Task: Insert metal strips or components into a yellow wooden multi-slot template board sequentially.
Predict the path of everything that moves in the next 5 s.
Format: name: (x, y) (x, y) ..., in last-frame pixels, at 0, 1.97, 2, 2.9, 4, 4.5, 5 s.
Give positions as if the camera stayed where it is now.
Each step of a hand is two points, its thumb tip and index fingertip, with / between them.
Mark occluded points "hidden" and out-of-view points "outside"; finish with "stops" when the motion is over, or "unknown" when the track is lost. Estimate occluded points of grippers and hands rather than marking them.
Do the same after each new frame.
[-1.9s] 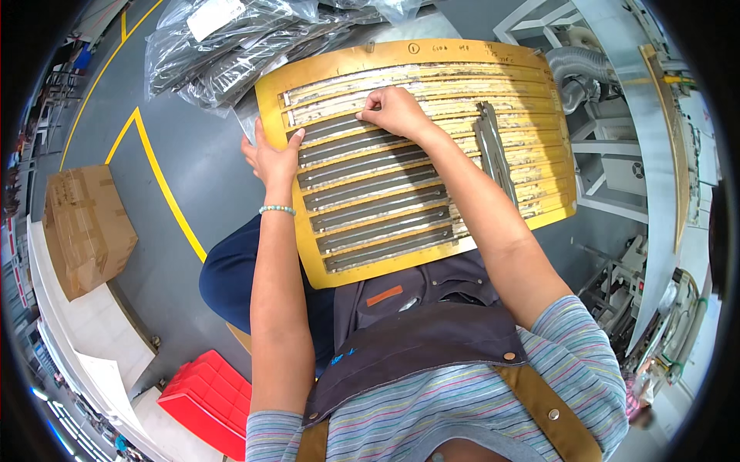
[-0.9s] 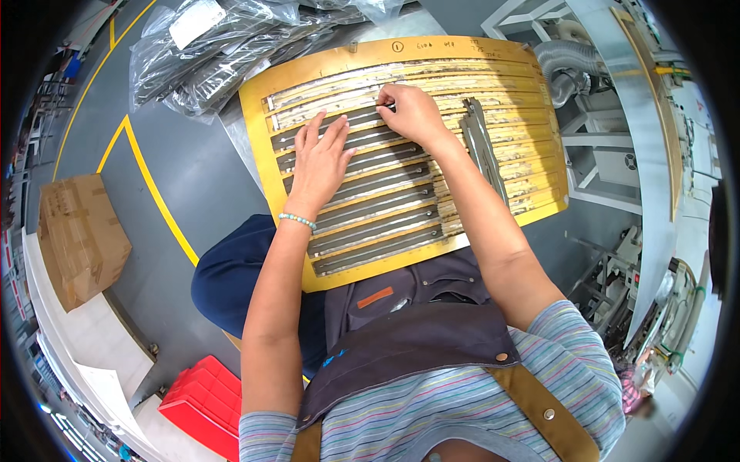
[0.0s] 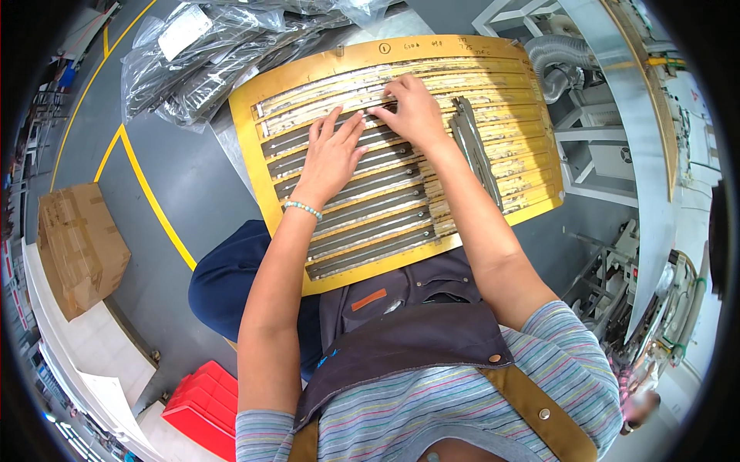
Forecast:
left hand: (364, 147)/(361, 122) (373, 128)/(375, 119) (374, 128)/(376, 119) (369, 129)/(387, 113) (370, 126)/(388, 111) (378, 132)/(392, 116) (337, 143)/(345, 121)
right hand: (380, 105)/(388, 94) (394, 106)/(400, 106) (394, 106)/(400, 106) (395, 113)/(399, 104) (396, 112)/(400, 114) (410, 106)/(416, 107) (468, 155)/(476, 152)

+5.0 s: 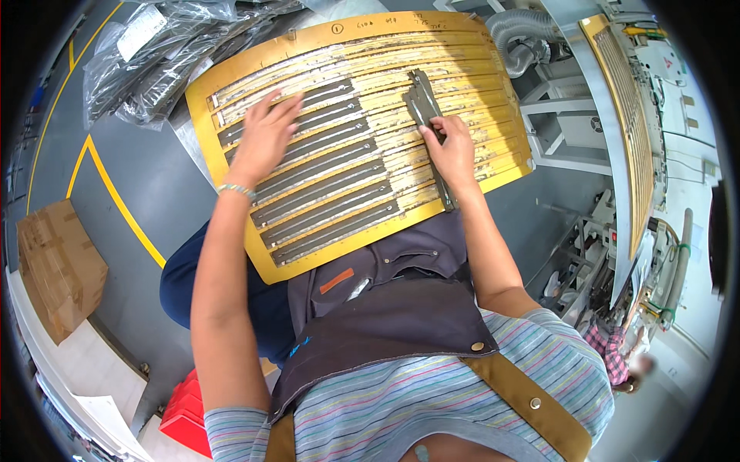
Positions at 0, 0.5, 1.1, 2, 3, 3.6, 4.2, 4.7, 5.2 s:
dark gray zipper strip: hidden (435, 140) (445, 135) (368, 154) (335, 168) (285, 91) stops
left hand: (293, 126)/(300, 104) (276, 175)/(274, 154) (230, 144)/(189, 141) (268, 144)/(247, 120) (308, 180)/(305, 172) (224, 117)/(222, 120) (222, 116)/(219, 120) (220, 115)/(216, 121) (227, 115)/(189, 112)
right hand: (428, 127)/(436, 124) (435, 123)/(437, 120) (444, 115)/(446, 116) (363, 145)/(355, 140) (326, 170)/(317, 165) (295, 89)/(299, 90) (290, 86)/(298, 86) stops

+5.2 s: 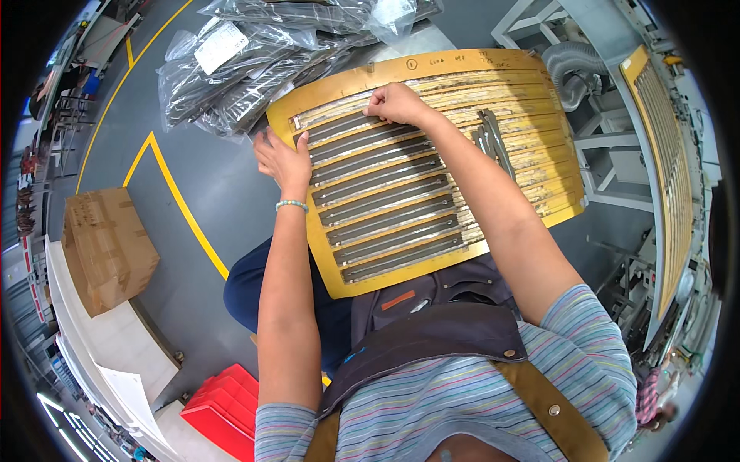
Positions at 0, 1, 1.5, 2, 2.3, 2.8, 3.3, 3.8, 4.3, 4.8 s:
left hand: (306, 136)/(267, 128) (305, 135)/(268, 127) (374, 142)/(371, 124) (387, 137)/(385, 117) (384, 136)/(385, 118) (406, 136)/(405, 114) (424, 128)/(423, 106) (300, 143)/(262, 134) (304, 136)/(269, 132) (278, 143)/(261, 140)
right hand: (364, 114)/(374, 116) (365, 113)/(377, 114) (394, 107)/(401, 99) (406, 107)/(410, 100) (405, 106)/(412, 99) (416, 100)/(432, 92) (471, 155)/(474, 152) (396, 154)/(392, 135) (333, 162)/(330, 133) (367, 133)/(364, 116)

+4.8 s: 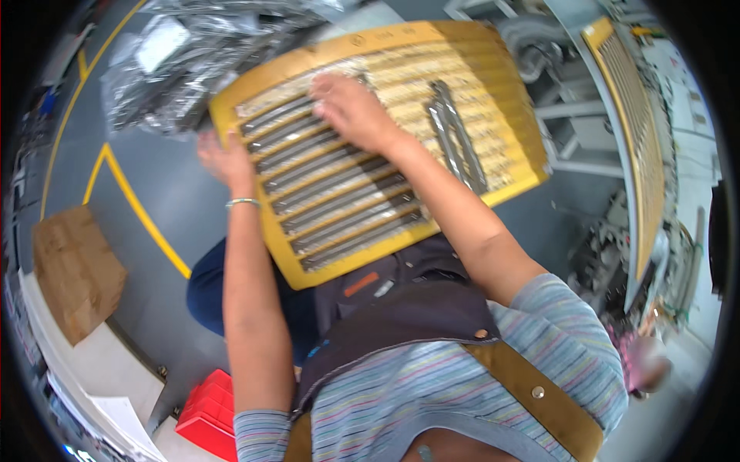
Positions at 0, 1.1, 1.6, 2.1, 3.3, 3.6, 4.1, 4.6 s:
dark gray zipper strip: hidden (370, 158) (303, 87) stops
left hand: (229, 131)/(213, 129) (327, 154)/(326, 152) (249, 103)/(246, 108) (248, 108)/(235, 107) (246, 107)/(217, 102) (246, 105)/(217, 102) (255, 106)/(237, 98) (272, 112)/(268, 102)
right hand: (318, 111)/(314, 94) (360, 156)/(359, 158) (288, 89)/(297, 91) (286, 88)/(294, 89) (334, 68)/(341, 66) stops

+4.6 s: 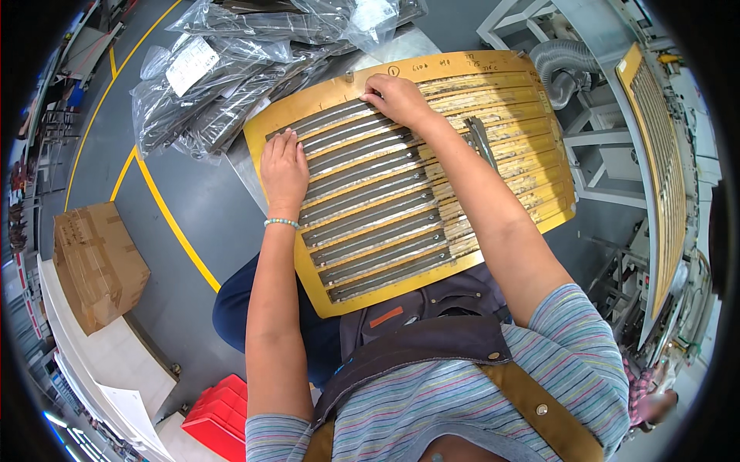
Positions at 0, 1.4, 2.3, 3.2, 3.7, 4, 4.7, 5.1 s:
left hand: (300, 145)/(296, 135) (376, 126)/(376, 105) (329, 141)/(332, 121) (284, 190)/(250, 186) (284, 218)/(293, 231) (285, 217)/(293, 231) (286, 213)/(293, 227) (279, 211)/(261, 209)
right hand: (363, 98)/(371, 94) (418, 98)/(427, 84) (421, 97)/(427, 86) (310, 155)/(301, 130) (371, 147)/(359, 129) (289, 190)/(279, 163) (313, 196)/(299, 173) (368, 191)/(359, 170)

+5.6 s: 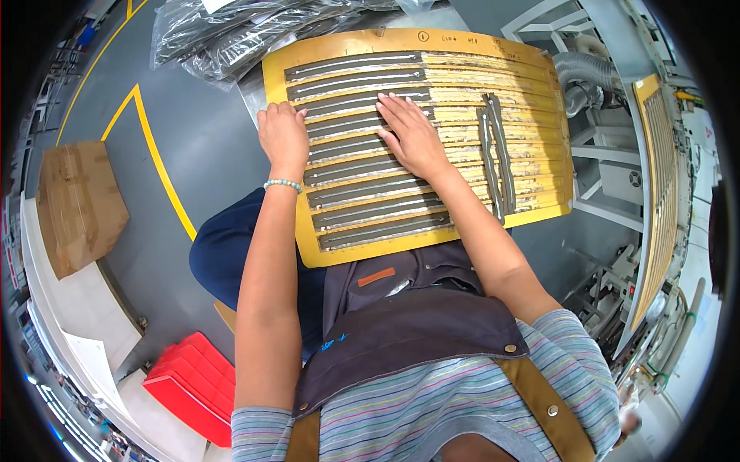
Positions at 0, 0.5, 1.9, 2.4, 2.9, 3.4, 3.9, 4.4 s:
left hand: (303, 113)/(292, 115) (302, 113)/(294, 115) (288, 165)/(294, 179) stops
right hand: (381, 131)/(381, 106) (372, 138)/(375, 109) (394, 139)/(387, 118) (314, 165)/(307, 139) (395, 140)/(385, 121) (302, 169)/(294, 140) (372, 171)/(358, 147) (406, 186)/(395, 162)

